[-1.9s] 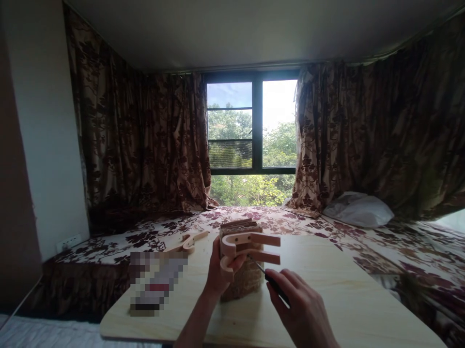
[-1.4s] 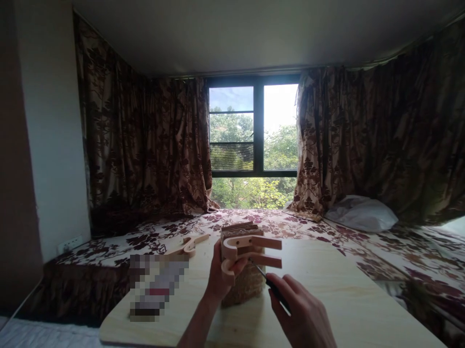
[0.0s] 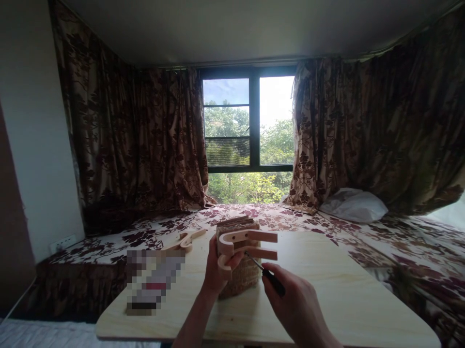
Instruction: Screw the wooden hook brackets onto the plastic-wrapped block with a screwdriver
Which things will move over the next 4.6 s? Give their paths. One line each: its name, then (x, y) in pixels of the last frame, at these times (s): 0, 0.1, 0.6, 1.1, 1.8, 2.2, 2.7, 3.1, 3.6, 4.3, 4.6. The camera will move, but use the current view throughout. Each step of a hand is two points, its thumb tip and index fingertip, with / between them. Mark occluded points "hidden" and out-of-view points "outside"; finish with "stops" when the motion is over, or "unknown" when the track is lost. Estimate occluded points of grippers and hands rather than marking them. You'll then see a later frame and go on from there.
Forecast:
black-handled screwdriver: (270, 276) (269, 276) (272, 276) (271, 274) (269, 273) (288, 259) (273, 253) (264, 235) (262, 244) (256, 253) (253, 249)
plastic-wrapped block: (239, 265) (239, 265) (239, 264) (239, 264) (239, 263) (248, 294) (245, 301) (256, 309) (266, 325) (263, 331) (266, 331)
wooden hook bracket: (246, 251) (246, 251) (247, 252) (245, 251) (245, 249) (240, 257) (240, 267) (244, 266) (245, 281) stops
wooden hook bracket: (246, 235) (247, 235) (247, 236) (246, 235) (246, 232) (238, 241) (239, 257) (240, 258) (241, 267) stops
left hand: (239, 250)/(225, 233) (239, 250)/(225, 233) (240, 251)/(225, 234) (240, 251)/(225, 233) (239, 248)/(226, 234) (235, 253)/(241, 256) (221, 272)/(211, 267) (254, 292)/(255, 271) (266, 319)/(257, 289) (259, 347)/(246, 301) (266, 321)/(253, 282)
right hand: (268, 276)/(260, 269) (269, 277)/(262, 266) (269, 274)/(263, 269) (267, 273)/(261, 270) (270, 273)/(261, 265) (284, 263)/(279, 252) (271, 254)/(269, 251) (259, 236)/(261, 234) (255, 234)/(261, 243) (251, 244)/(260, 254) (247, 240)/(257, 249)

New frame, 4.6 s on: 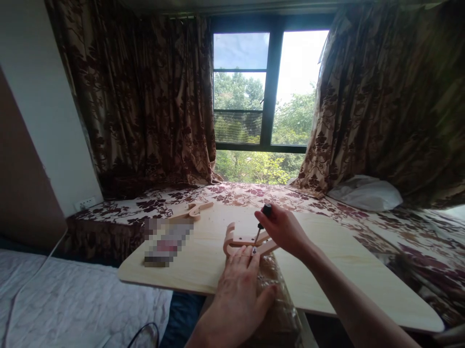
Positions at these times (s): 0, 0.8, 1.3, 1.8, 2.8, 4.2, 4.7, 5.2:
left hand: (271, 287)/(259, 252) (271, 288)/(258, 252) (273, 286)/(260, 252) (276, 288)/(261, 252) (267, 297)/(253, 261) unknown
right hand: (257, 213)/(266, 223) (248, 215)/(254, 221) (250, 219)/(255, 226) (251, 218)/(257, 226) (253, 218)/(260, 225) unknown

